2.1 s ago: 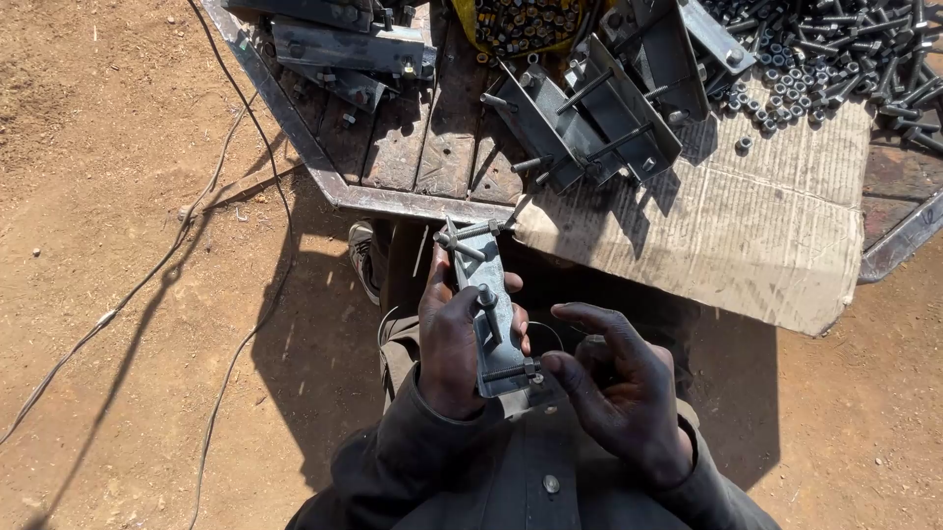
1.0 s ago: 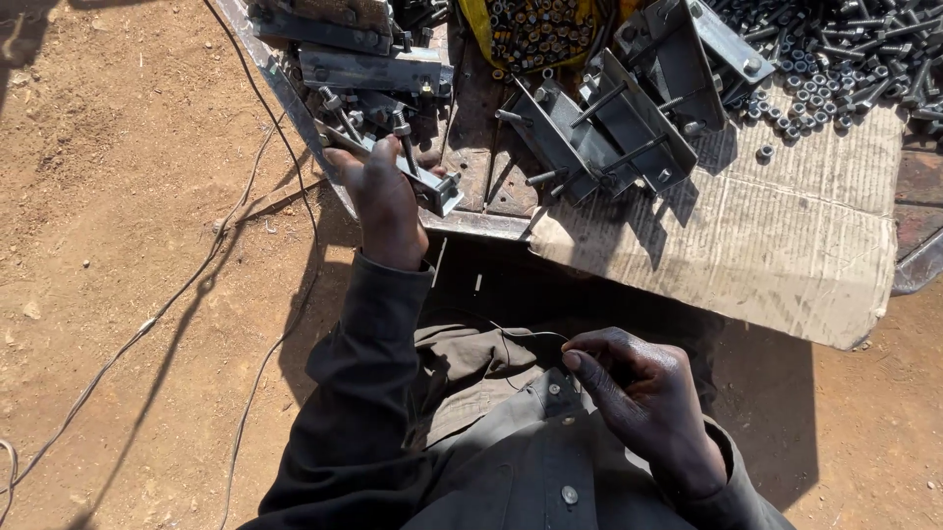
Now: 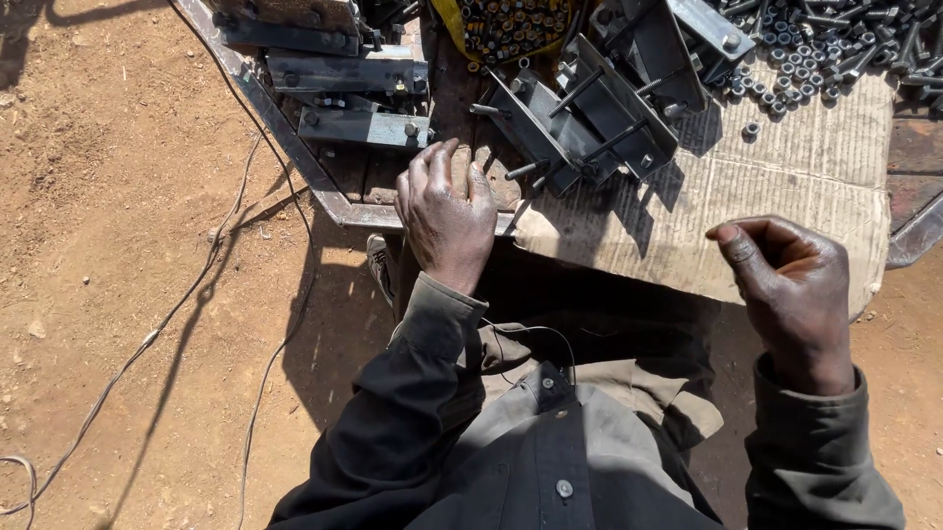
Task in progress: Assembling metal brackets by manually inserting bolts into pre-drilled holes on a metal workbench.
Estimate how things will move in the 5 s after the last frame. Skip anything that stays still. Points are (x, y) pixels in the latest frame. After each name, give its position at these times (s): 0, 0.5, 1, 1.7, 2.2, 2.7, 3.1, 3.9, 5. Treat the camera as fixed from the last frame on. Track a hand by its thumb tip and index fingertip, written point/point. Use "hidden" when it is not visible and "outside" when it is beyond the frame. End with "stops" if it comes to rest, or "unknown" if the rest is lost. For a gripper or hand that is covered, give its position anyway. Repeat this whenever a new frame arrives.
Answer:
steel angle bracket with bolts: (364, 127) (364, 128) (354, 161) (367, 124) stops
steel angle bracket with bolts: (525, 134) (525, 134) (525, 134) (534, 128) (483, 134) (474, 240) (483, 288) (546, 318) (563, 339)
handful of steel hex nuts: hidden hidden hidden hidden hidden (777, 102) (668, 201) hidden hidden
left hand: (472, 168)/(458, 143) (383, 99)/(287, 120) (363, 153)/(313, 151) (546, 104)/(506, 115) (475, 132)/(471, 137) (448, 158)/(477, 151) (497, 220)/(517, 220) (540, 226)/(559, 260) (588, 275)/(614, 262)
right hand: (720, 227)/(714, 235) (787, 106)/(815, 120) (801, 104)/(823, 103) (822, 79)/(821, 82) (840, 84)/(827, 87) (775, 124)/(777, 119) (686, 184)/(658, 197) (595, 233)/(594, 223) (617, 259)/(606, 269)

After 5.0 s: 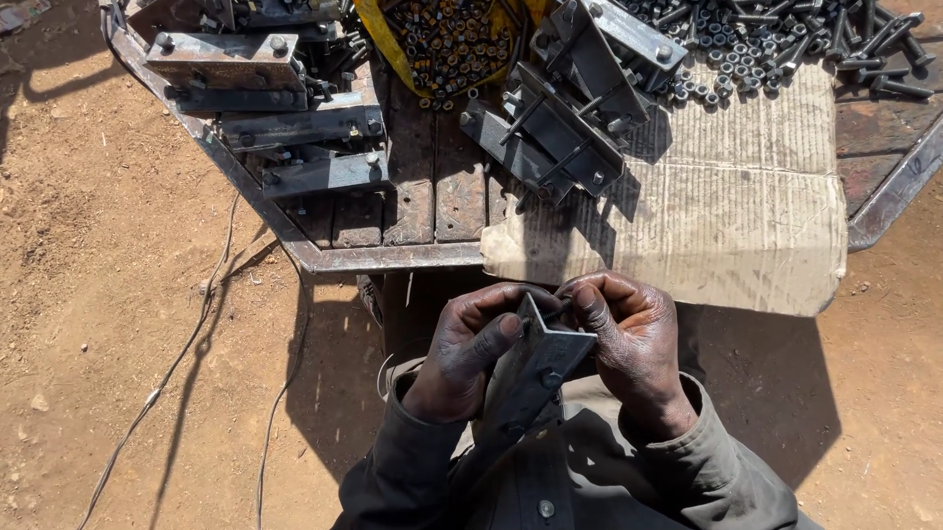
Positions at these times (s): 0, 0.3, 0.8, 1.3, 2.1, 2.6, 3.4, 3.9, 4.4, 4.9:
steel angle bracket with bolts: (528, 371) (536, 378) (518, 379) (512, 375) (497, 362) (490, 360) (494, 363) (503, 368) (495, 364) (487, 361)
handful of steel hex nuts: hidden (589, 304) (563, 295) (547, 291) hidden hidden (547, 314) (549, 313) (552, 313) (539, 314)
left hand: (531, 313)/(560, 294) (519, 308)/(561, 297) (486, 285)/(520, 286) (482, 280)/(516, 280) (520, 288)/(505, 277) (518, 299)/(494, 279) (512, 302)/(490, 279) (520, 302)/(500, 279) (501, 298)/(479, 277) (493, 298)/(474, 275)
right hand: (572, 285)/(563, 295) (656, 261)/(576, 280) (601, 279)/(569, 261) (598, 272)/(566, 298) (559, 288)/(543, 292) (540, 314)/(534, 313) (542, 314)/(523, 308) (563, 300)/(566, 354) (573, 286)/(540, 302) (568, 297)/(536, 329)

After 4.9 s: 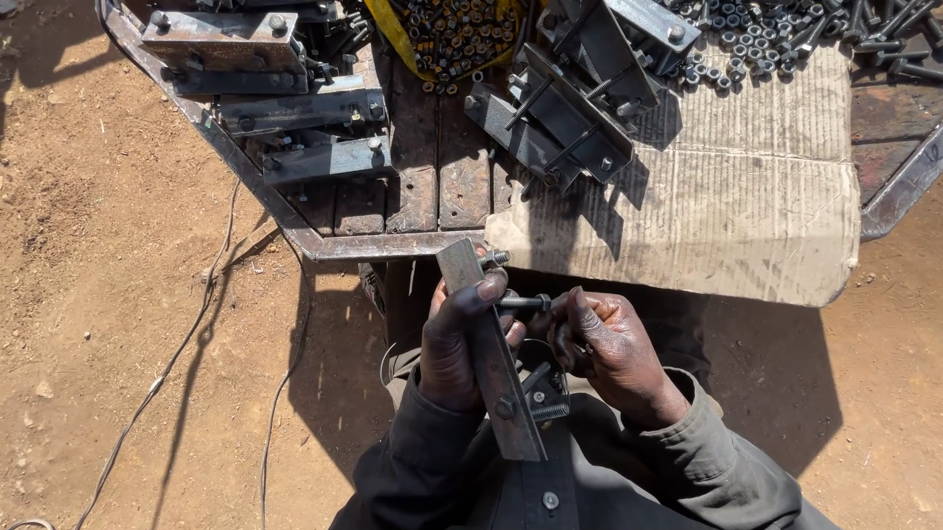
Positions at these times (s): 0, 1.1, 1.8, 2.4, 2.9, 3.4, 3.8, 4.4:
steel angle bracket with bolts: (491, 350) (497, 344) (515, 291) (519, 309) (521, 308) (522, 309) (525, 311) (517, 308)
handful of steel hex nuts: (544, 303) (538, 298) (584, 312) (621, 323) (608, 321) (584, 334) stops
left hand: (497, 287)/(479, 263) (507, 279)/(487, 262) (549, 291)/(535, 305) (545, 326)/(539, 301) (560, 339)/(543, 305) (564, 342)/(538, 293) (570, 346)/(541, 291) (564, 340)/(537, 293)
right hand: (573, 286)/(540, 318) (559, 291)/(533, 314) (525, 334)/(531, 344) (628, 312)/(606, 289) (600, 320)/(579, 292) (570, 344)/(565, 304) (577, 344)/(586, 329) (619, 306)/(590, 314)

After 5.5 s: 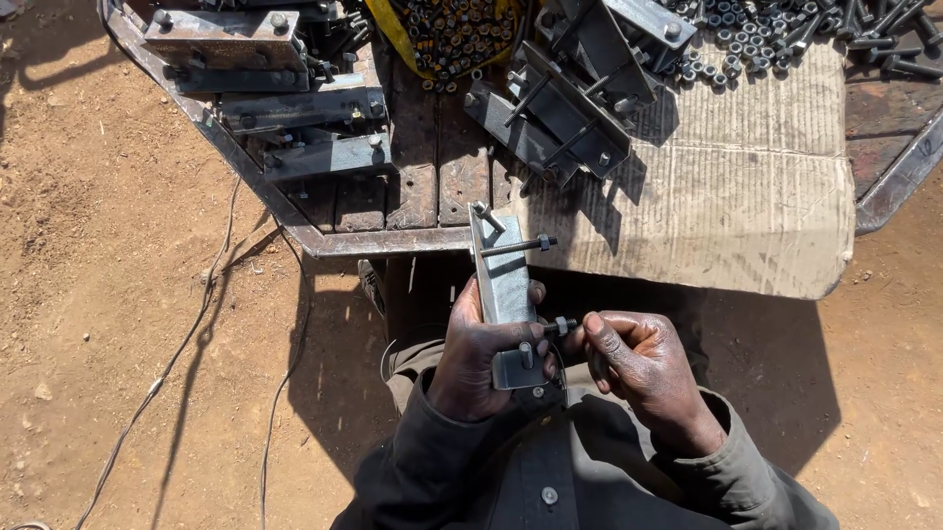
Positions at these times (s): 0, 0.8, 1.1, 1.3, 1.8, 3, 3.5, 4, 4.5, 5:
steel angle bracket with bolts: (507, 299) (461, 290) (438, 284) (433, 283) (426, 287) (434, 286) (434, 297) stops
handful of steel hex nuts: (561, 327) hidden hidden hidden hidden hidden (498, 324) (494, 333) (493, 339) (490, 350)
left hand: (555, 326)/(527, 279) (482, 288)/(471, 275) (453, 277)/(453, 264) (459, 275)/(443, 270) (430, 260)/(402, 261) (406, 296)/(416, 278) (401, 276)/(438, 281) (409, 275)/(451, 290) stops
right hand: (592, 315)/(573, 346) (524, 350)/(507, 336) (531, 320)/(525, 308) (510, 386)/(523, 386) (495, 374)/(519, 371) (536, 316)/(526, 310) (499, 330)/(507, 316) (489, 345)/(496, 322) (506, 330)/(491, 304) (506, 331)/(493, 343)

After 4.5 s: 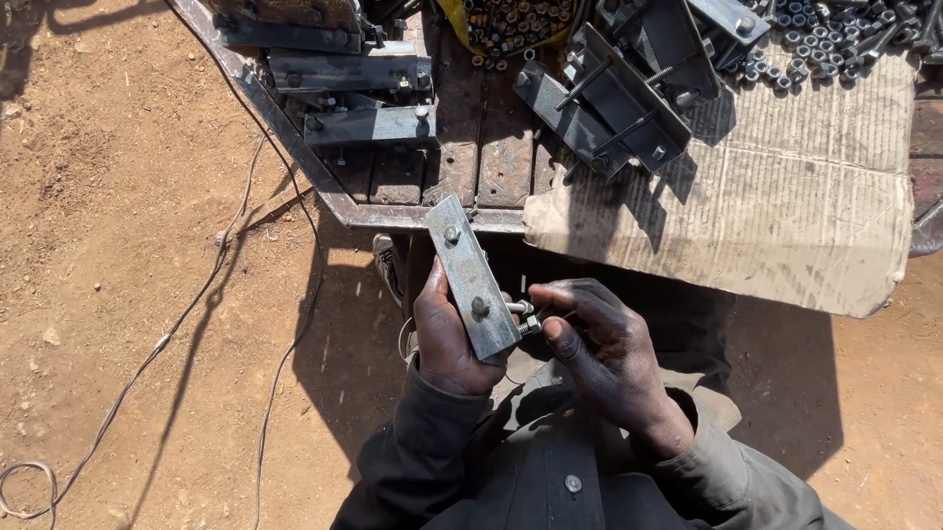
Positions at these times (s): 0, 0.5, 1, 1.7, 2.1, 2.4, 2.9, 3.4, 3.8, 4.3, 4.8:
steel angle bracket with bolts: (471, 277) (469, 277) (470, 278) (476, 274) (473, 280) (455, 272) (381, 75) (386, 87) stops
steel angle bracket with bolts: (632, 97) (632, 97) (632, 97) (632, 97) (632, 97) (632, 97) (632, 97) (632, 97) (644, 101) (568, 146) (549, 228)
left hand: (450, 257)/(491, 267) (446, 257)/(486, 269) (441, 252)/(479, 266) (450, 244)/(492, 264) (452, 250)/(487, 263) (431, 249)/(455, 247) (376, 81)/(357, 86) (500, 79)/(493, 68) (630, 71)/(607, 97) (533, 143)/(538, 135) (506, 180)/(517, 205)
right hand: (547, 316)/(532, 288) (544, 318)/(528, 329) (549, 313)/(535, 306) (527, 334)/(535, 278) (531, 344)/(543, 276) (557, 308)/(552, 305) (558, 305)/(554, 311) (615, 280)/(608, 287) (798, 75)/(829, 69) (759, 70)/(789, 46) (760, 49)/(793, 67)

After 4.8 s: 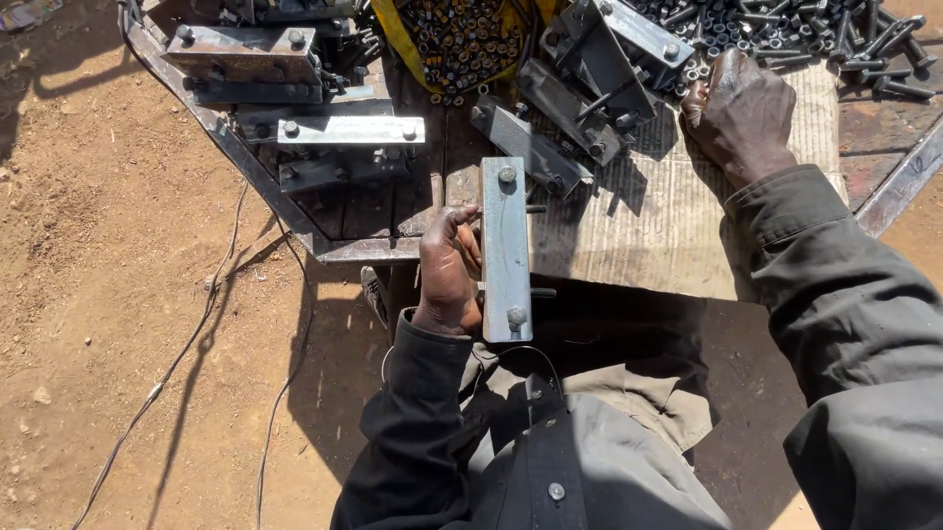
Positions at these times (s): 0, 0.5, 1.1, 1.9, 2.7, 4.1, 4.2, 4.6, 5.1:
steel angle bracket with bolts: (505, 250) (501, 254) (495, 261) (488, 265) (547, 318) (534, 321) (529, 324) (523, 322) (514, 327)
handful of steel hex nuts: hidden hidden (787, 75) hidden (615, 260) (588, 270) (589, 273) (592, 281) (582, 285)
left hand: (464, 208)/(475, 231) (462, 197)/(500, 185) (443, 210)/(474, 190) (454, 216)/(480, 211) (508, 240)/(561, 254) (498, 239)/(552, 270) (500, 241)/(551, 277) (491, 241)/(543, 271) (478, 247)/(527, 268)
right hand: (696, 67)/(728, 82) (688, 81)/(709, 101) (823, 37)/(780, 48) (512, 294)/(516, 279) (598, 268)/(622, 264) (584, 274)/(582, 263) (587, 272)/(582, 289) (605, 266)/(591, 299) (617, 259)/(593, 283)

